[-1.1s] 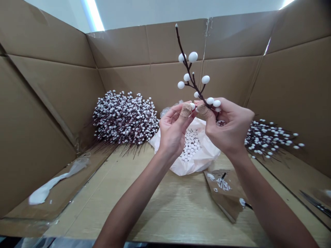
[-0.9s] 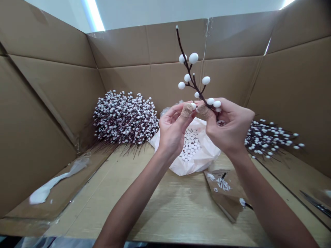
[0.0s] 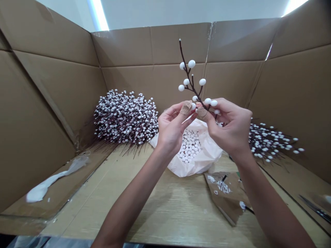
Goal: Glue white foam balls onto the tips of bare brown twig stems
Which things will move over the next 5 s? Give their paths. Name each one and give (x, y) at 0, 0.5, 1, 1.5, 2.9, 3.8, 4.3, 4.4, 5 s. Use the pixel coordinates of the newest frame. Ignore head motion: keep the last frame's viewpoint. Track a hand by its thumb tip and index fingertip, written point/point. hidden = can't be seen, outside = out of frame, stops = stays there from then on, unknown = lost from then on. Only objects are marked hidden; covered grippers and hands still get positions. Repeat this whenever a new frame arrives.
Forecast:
brown twig stem with white foam balls: (197, 94) (197, 96) (198, 97) (201, 94) (232, 105) (223, 114) (224, 116) (223, 117) (221, 120)
left hand: (194, 103)/(190, 106) (201, 106)/(198, 107) (202, 109)/(199, 107) (199, 106)/(195, 101) (216, 152)/(220, 152) (185, 144)/(185, 146) (183, 148)/(185, 146) (182, 148)/(185, 146) (191, 119)/(189, 115)
right hand: (199, 111)/(199, 109) (205, 113)/(202, 111) (207, 114)/(202, 112) (201, 110)/(202, 111) (245, 86)/(235, 89) (219, 99)/(216, 102) (214, 101)/(212, 107) (214, 102)/(212, 107) (212, 104)/(208, 108)

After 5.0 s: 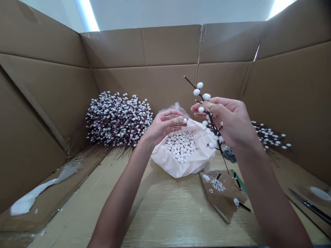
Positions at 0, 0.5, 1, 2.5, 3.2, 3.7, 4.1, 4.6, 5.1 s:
brown twig stem with white foam balls: (212, 121) (208, 125) (208, 128) (209, 131) (200, 129) (185, 129) (174, 130) (156, 136) (162, 141)
white foam ball: (185, 121) (182, 111) (183, 109) (189, 111) (184, 110) hidden hidden hidden hidden
left hand: (183, 121)/(181, 117) (178, 111)/(179, 105) (178, 109)/(181, 106) (189, 114)/(187, 108) (185, 115)/(183, 102) (171, 102)/(175, 99) (171, 102)/(172, 102) (158, 102)/(164, 99) (166, 113)/(174, 113)
right hand: (202, 105)/(198, 109) (197, 110)/(193, 113) (193, 113)/(194, 119) (194, 114)/(191, 117) (190, 116)/(187, 117) (181, 122)/(178, 122) (170, 125)/(169, 127) (181, 145)/(175, 145) (188, 156)/(187, 157)

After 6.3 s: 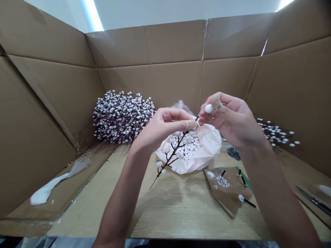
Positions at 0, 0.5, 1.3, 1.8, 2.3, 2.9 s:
brown twig stem with white foam balls: (174, 150) (174, 152) (175, 152) (176, 152) (159, 141) (114, 135)
white foam ball: (208, 108) (203, 116) (196, 119) (194, 120) (161, 95) (90, 90)
left hand: (198, 126)/(198, 127) (202, 130)/(197, 132) (197, 129)/(196, 132) (198, 127)/(195, 130) (165, 105)/(165, 107) (101, 94)/(95, 96)
right hand: (211, 102)/(210, 108) (207, 111)/(204, 115) (195, 117)/(198, 120) (194, 117)/(197, 121) (177, 147)/(168, 138) (125, 183)/(132, 176)

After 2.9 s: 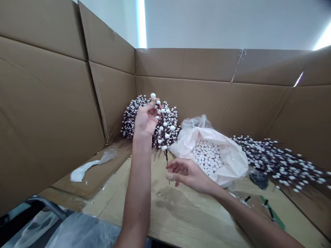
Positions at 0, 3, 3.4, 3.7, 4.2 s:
left hand: (158, 100)/(156, 100) (100, 96)/(99, 100) (147, 89)/(147, 95) (186, 96)/(184, 98) (212, 107)/(211, 109)

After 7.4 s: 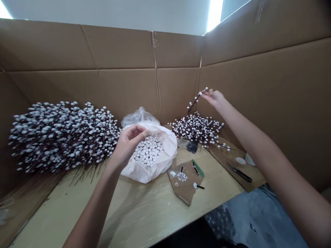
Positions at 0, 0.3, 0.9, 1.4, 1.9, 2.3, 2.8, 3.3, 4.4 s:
bare brown twig stem: (195, 102) (187, 103) (187, 123) (184, 112) (200, 109) (166, 139) (159, 156) (152, 154) (147, 155)
left hand: (151, 134)/(147, 135) (160, 136)/(155, 139) (162, 137)/(158, 141) (158, 137)/(154, 140) (155, 136)/(152, 139) (152, 148)/(158, 141) (149, 176)/(145, 183) (153, 181)/(155, 180) (152, 180)/(154, 179)
right hand: (206, 90)/(211, 90) (202, 94)/(203, 95) (194, 125)/(198, 125) (194, 117)/(197, 120) (196, 112)/(201, 116) (181, 140)/(186, 139) (168, 142)/(168, 140) (189, 122)/(190, 124) (188, 140)/(188, 141)

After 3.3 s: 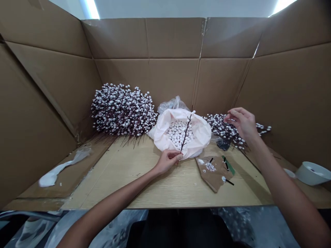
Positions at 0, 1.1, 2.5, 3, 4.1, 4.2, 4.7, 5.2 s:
bare brown twig stem: (186, 134) (181, 134) (181, 134) (181, 133) (181, 133) (181, 133) (181, 133) (180, 131)
right hand: (231, 112)/(230, 113) (221, 132)/(220, 134) (218, 134)/(217, 136) (216, 134)/(216, 136) (216, 134)/(215, 137) (216, 134)/(215, 136) (219, 132)/(219, 135) (237, 147)/(235, 149)

